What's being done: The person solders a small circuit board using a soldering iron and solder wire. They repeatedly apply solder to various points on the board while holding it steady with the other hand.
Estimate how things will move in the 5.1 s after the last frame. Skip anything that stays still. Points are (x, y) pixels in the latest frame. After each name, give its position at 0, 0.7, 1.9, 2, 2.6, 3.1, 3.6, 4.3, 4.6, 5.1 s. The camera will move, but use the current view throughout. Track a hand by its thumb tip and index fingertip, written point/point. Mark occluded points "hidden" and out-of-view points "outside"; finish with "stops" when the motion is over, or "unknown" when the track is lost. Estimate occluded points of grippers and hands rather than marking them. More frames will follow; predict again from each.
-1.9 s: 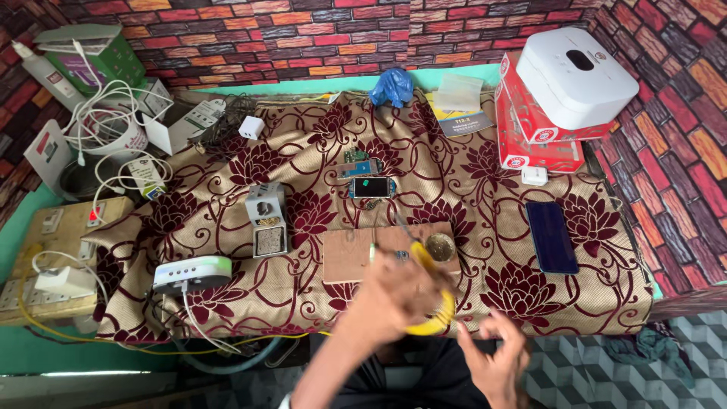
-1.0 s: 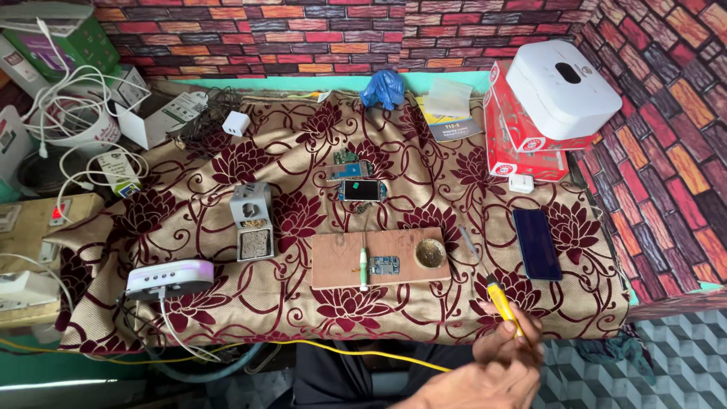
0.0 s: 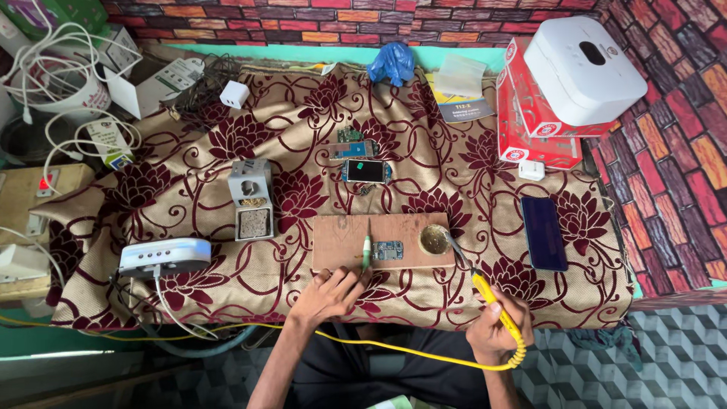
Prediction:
yellow soldering iron: (484, 289) (475, 266) (472, 278) (467, 278) (471, 277) (472, 279) (471, 281) (464, 269) (455, 270) (450, 269)
green and white screwdriver: (367, 249) (364, 246) (358, 253) (359, 250) (366, 249) (356, 248) (352, 248) (349, 249) (355, 250) (355, 252)
left hand: (349, 289)/(368, 268) (349, 289)/(364, 266) (347, 250)/(355, 242) (351, 249)/(357, 239) (355, 254)/(359, 239) (347, 249)/(352, 239) (348, 249)/(349, 236) (355, 253)/(348, 230) (359, 257)/(350, 229) (361, 259)/(355, 233)
right hand: (497, 300)/(500, 288) (486, 270)/(486, 263) (505, 276)/(477, 275) (505, 277)/(476, 276) (506, 278)/(477, 274) (506, 279)/(477, 277) (506, 279)/(477, 279) (497, 265)/(483, 268) (491, 266)/(466, 266) (481, 263)/(460, 264)

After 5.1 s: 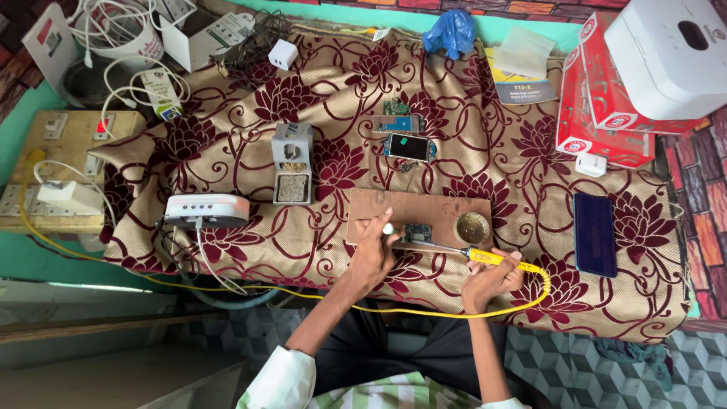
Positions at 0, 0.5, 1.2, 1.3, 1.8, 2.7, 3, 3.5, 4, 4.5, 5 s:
yellow soldering iron: (483, 257) (473, 253) (436, 230) (437, 232) (451, 215) (506, 276) (530, 310) (548, 279) (525, 248) (518, 230) (520, 272)
right hand: (518, 255)/(495, 253) (506, 247)/(489, 252) (442, 220)/(445, 227) (444, 226)/(448, 229) (433, 218)/(451, 207) (512, 284)/(519, 284) (541, 333)/(549, 321) (587, 288)/(574, 287) (551, 239)/(547, 251) (541, 222)/(545, 235) (553, 276)/(528, 273)

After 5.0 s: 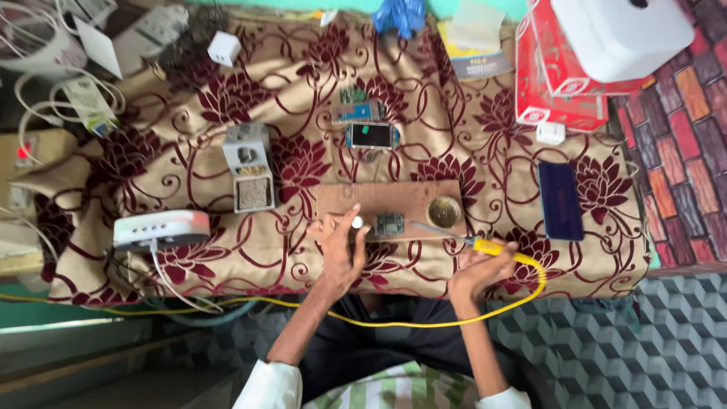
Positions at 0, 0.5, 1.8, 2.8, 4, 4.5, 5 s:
yellow soldering iron: (487, 247) (467, 245) (447, 247) (417, 257) (505, 278) (498, 262) (480, 255)
green and white screwdriver: (360, 223) (353, 222) (355, 222) (349, 222) (334, 217) (342, 218) (345, 222)
small dark circuit board: (390, 224) (390, 224) (390, 224) (373, 223) (382, 226) stops
left hand: (363, 229)/(356, 208) (363, 228)/(352, 207) (362, 227)/(351, 203) (355, 224)/(346, 205) (335, 227)/(329, 203) (337, 224)/(340, 200) (340, 230)/(344, 206)
right hand: (517, 246)/(495, 246) (489, 244)/(476, 244) (469, 236)/(463, 249) (432, 250)/(436, 273) (529, 292)/(525, 290) (519, 274)/(513, 276) (498, 258)/(495, 263)

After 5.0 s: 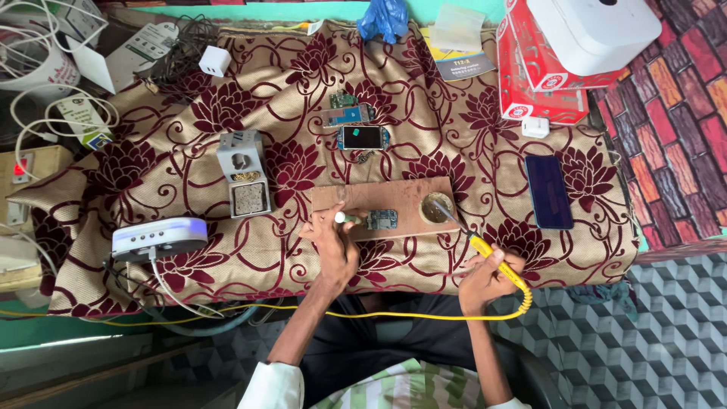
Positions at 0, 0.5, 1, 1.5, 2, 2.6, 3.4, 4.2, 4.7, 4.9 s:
yellow soldering iron: (480, 247) (481, 248) (513, 256) (478, 247) (468, 249) (465, 242) (432, 213) (426, 223) (444, 222) (441, 232)
left hand: (342, 226)/(345, 202) (341, 228)/(345, 205) (342, 228)/(342, 205) (340, 229)/(340, 210) (352, 234)/(352, 213) (350, 234)/(356, 210) (349, 230)/(352, 210) (345, 223)/(348, 202) (347, 227)/(358, 205) (348, 232)/(359, 208)
right hand: (499, 249)/(496, 255) (501, 249)/(494, 255) (541, 260)/(517, 263) (506, 240)/(484, 253) (498, 240)/(473, 253) (488, 232)/(476, 246) (429, 202)/(440, 214) (430, 210)/(430, 217) (442, 211)/(450, 224) (444, 217)/(454, 239)

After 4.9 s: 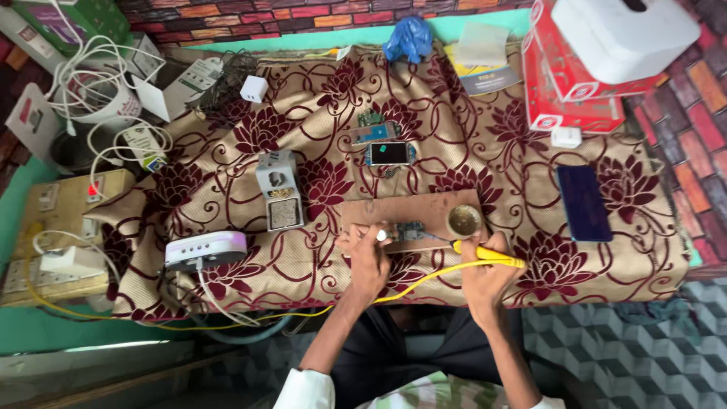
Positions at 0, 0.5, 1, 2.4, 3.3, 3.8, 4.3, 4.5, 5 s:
yellow soldering iron: (467, 249) (473, 245) (496, 258) (448, 243) (480, 278) (480, 268) (506, 260) (531, 250) (539, 261)
left hand: (376, 248)/(386, 225) (375, 247)/(384, 227) (374, 247)/(383, 226) (371, 244)/(373, 220) (375, 239)/(373, 219) (373, 242)/(371, 221) (375, 237)/(371, 221) (373, 240)/(370, 225) (378, 247)/(379, 233)
right hand: (469, 233)/(480, 256) (485, 237)/(491, 256) (513, 246)/(515, 251) (452, 234)/(459, 253) (496, 273)/(495, 293) (500, 261)/(499, 278) (538, 254)/(524, 255) (560, 251)/(544, 251) (569, 260)/(557, 266)

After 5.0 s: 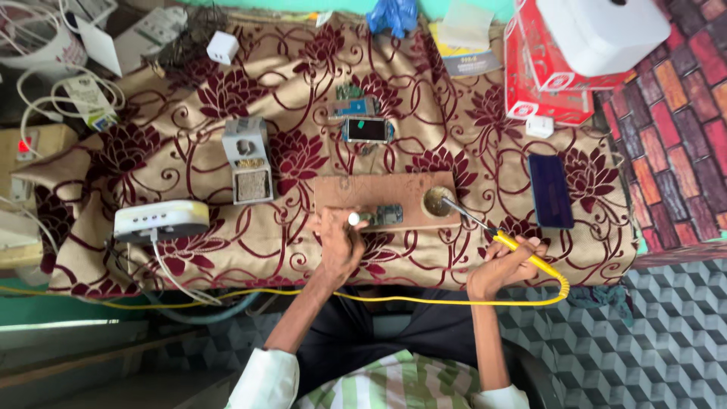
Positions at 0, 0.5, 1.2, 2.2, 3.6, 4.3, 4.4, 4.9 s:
yellow soldering iron: (507, 241) (497, 237) (482, 246) (470, 240) (435, 215) (435, 219) (432, 220) (439, 214)
green and white screwdriver: (359, 218) (357, 214) (355, 211) (359, 210) (358, 207) (373, 220) (377, 220) (369, 218)
left hand: (353, 225)/(355, 210) (351, 223)/(350, 206) (355, 220)/(351, 203) (355, 221)/(356, 198) (354, 218)/(356, 194) (361, 226)/(372, 201) (362, 228)/(375, 201) (359, 225)/(369, 204)
right hand: (533, 240)/(522, 246) (519, 231)/(509, 244) (503, 242)/(495, 242) (487, 234)/(480, 235) (436, 203)/(436, 214) (436, 209)/(442, 220) (431, 212)/(439, 220) (444, 204)/(449, 209)

